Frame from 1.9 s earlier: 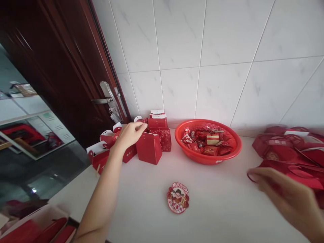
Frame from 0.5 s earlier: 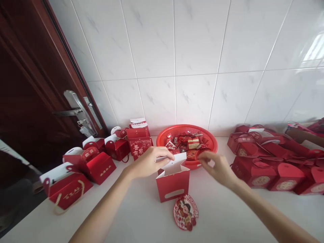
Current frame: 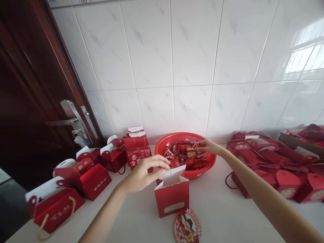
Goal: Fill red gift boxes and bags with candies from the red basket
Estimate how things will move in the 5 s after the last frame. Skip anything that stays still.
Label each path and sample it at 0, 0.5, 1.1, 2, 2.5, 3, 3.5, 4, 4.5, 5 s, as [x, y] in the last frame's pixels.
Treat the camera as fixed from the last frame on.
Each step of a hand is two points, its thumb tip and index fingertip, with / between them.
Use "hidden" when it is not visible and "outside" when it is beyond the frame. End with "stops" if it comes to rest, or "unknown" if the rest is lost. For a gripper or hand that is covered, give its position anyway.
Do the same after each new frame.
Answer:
red and white patterned candy packet: hidden [182, 151] [172, 146] [169, 152] [167, 153] stops
long red and gold snack packet: hidden hidden hidden hidden hidden hidden hidden [176, 140] [174, 148] [166, 143]
small red candy packet with white print: hidden hidden hidden [195, 143] [201, 140] hidden hidden hidden hidden hidden
left hand: [166, 171]/[171, 173] [180, 152]/[183, 147] [167, 142]/[168, 142] [172, 145]/[171, 148] [169, 146]/[171, 146] [169, 144]/[169, 145] [169, 145]/[169, 146] [169, 145]/[168, 141] [172, 145]/[173, 147] [166, 141]/[164, 144]
right hand: [193, 147]/[197, 149] [184, 154]/[180, 145] [197, 144]/[197, 143] [196, 140]/[195, 137] [204, 142]/[200, 137] [191, 151]/[181, 148] [181, 151]/[182, 149] [180, 147]/[180, 144] [179, 149]/[178, 149] [176, 169]/[169, 161]

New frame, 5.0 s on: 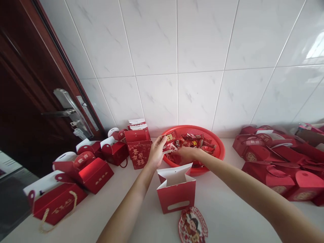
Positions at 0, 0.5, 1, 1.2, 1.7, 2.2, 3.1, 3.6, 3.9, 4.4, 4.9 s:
right hand: [180, 164]/[172, 156] [185, 142]/[188, 143] [184, 136]/[189, 139] [184, 140]/[186, 141] [182, 166]/[176, 159] [180, 159]/[176, 154] [183, 143]/[181, 142] [183, 164]/[180, 168] [186, 167]/[178, 170] [188, 167]/[182, 165] [193, 165]/[185, 166]

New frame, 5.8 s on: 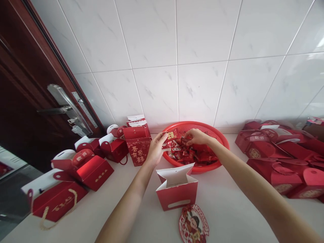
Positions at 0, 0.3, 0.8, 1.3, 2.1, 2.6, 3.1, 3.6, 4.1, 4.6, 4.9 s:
red candy packet with round white label: [185, 140] [184, 133] [184, 134] [184, 134] [178, 139] stops
left hand: [169, 133]/[169, 135] [169, 134]/[169, 135] [169, 134]/[169, 134] [169, 134]/[169, 134] [170, 135]/[171, 132] [173, 140]/[171, 132] stops
right hand: [187, 145]/[185, 142] [183, 137]/[187, 137] [184, 138]/[186, 135] [186, 132]/[184, 131] [177, 140]/[179, 134] [181, 132]/[179, 130] [182, 158]/[176, 152] [178, 154]/[175, 152] [180, 142]/[180, 142] [190, 154]/[186, 148] [185, 143]/[182, 144]

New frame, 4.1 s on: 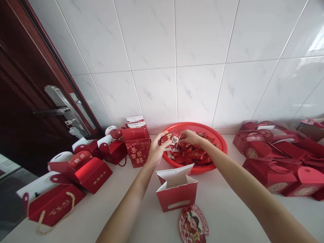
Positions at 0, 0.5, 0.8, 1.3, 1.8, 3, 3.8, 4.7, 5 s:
long red and gold snack packet: [168, 138] [168, 138] [168, 137] [168, 138] [170, 140] [159, 140] [168, 147] [156, 140] [159, 143]
red candy packet with round white label: [175, 140] [175, 140] [175, 139] [175, 140] [179, 146] [173, 150] [179, 161] [172, 174] hidden
left hand: [172, 140]/[168, 132] [171, 140]/[168, 132] [172, 140]/[168, 132] [172, 140]/[168, 132] [176, 144]/[172, 134] [167, 146]/[163, 130] [175, 154]/[172, 137] [161, 147]/[157, 131] [167, 151]/[163, 134]
right hand: [179, 143]/[179, 143] [188, 154]/[185, 149] [183, 144]/[181, 145] [180, 129]/[180, 128] [185, 138]/[185, 135] [186, 159]/[187, 154] [185, 158]/[186, 137] [179, 167]/[175, 177] [182, 157]/[184, 149]

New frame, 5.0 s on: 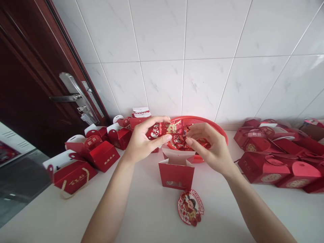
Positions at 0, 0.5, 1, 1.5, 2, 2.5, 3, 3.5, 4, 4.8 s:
red and white patterned candy packet: hidden hidden [159, 135] [167, 141] [165, 134] [163, 131] [163, 129] [173, 135] stops
long red and gold snack packet: [166, 128] [177, 138] [185, 151] hidden hidden hidden hidden hidden hidden hidden
left hand: [173, 135]/[169, 121] [182, 144]/[181, 123] [167, 139]/[173, 130] [173, 144]/[180, 130] [174, 141]/[173, 125] [170, 132]/[169, 117] [168, 130]/[169, 123] [176, 136]/[177, 128] [174, 135]/[179, 133] [173, 135]/[178, 132]
right hand: [186, 140]/[188, 134] [188, 139]/[186, 132] [186, 152]/[180, 151] [185, 143]/[182, 141] [197, 138]/[195, 135] [198, 138]/[196, 137] [198, 144]/[197, 143] [191, 141]/[188, 142] [191, 141]/[182, 139] [187, 129]/[185, 131]

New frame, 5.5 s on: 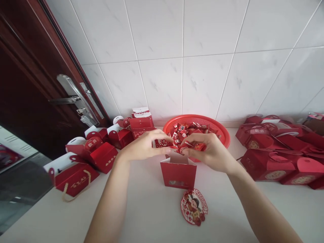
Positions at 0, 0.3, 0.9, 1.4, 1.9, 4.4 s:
round cartoon wedding card: [194, 207] [194, 207] [194, 207] [189, 213] [197, 152] hidden
left hand: [173, 149]/[175, 143] [176, 142]/[176, 147] [174, 139]/[172, 144] [174, 144]/[172, 150] [175, 145]/[169, 151] [176, 144]/[172, 150]
right hand: [183, 149]/[183, 151] [183, 149]/[181, 150] [199, 170]/[204, 177] [192, 211]/[200, 204] [200, 153]/[213, 154] [166, 165]/[169, 161]

